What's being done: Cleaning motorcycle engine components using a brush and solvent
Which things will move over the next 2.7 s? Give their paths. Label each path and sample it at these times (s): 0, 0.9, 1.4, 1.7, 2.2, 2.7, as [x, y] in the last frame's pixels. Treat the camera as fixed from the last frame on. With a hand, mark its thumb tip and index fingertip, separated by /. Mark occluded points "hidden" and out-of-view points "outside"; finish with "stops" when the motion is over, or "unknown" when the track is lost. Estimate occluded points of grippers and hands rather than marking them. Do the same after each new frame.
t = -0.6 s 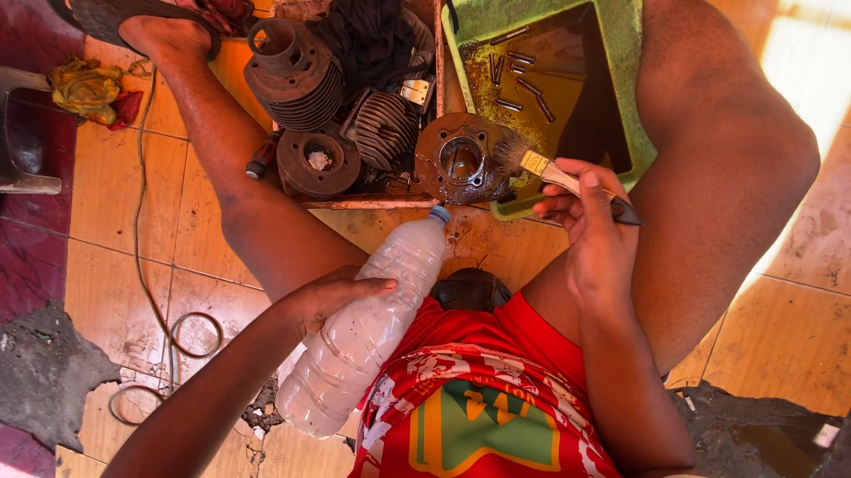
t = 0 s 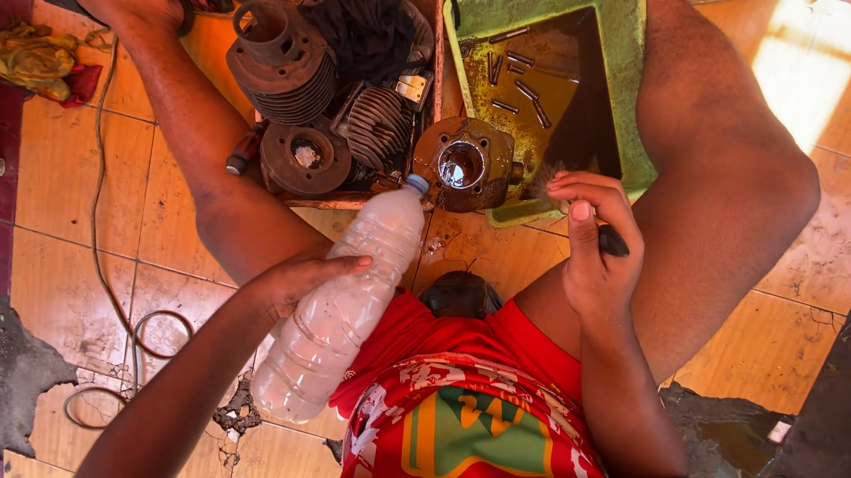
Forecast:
translucent plastic bottle with blue cap: [339, 303] [368, 308] [387, 323] [378, 332] [372, 341] [361, 343]
paintbrush with black-tipped handle: [580, 212] [583, 214] [590, 218] [592, 218] [596, 224] [595, 225]
left hand: [369, 273]/[373, 278] [409, 275]/[403, 279] [431, 288]/[419, 298] [424, 294]/[413, 301] [418, 302]/[407, 308] [397, 303]/[392, 306]
right hand: [583, 200]/[552, 195] [597, 192]/[563, 198] [604, 197]/[570, 200] [605, 197]/[569, 203] stops

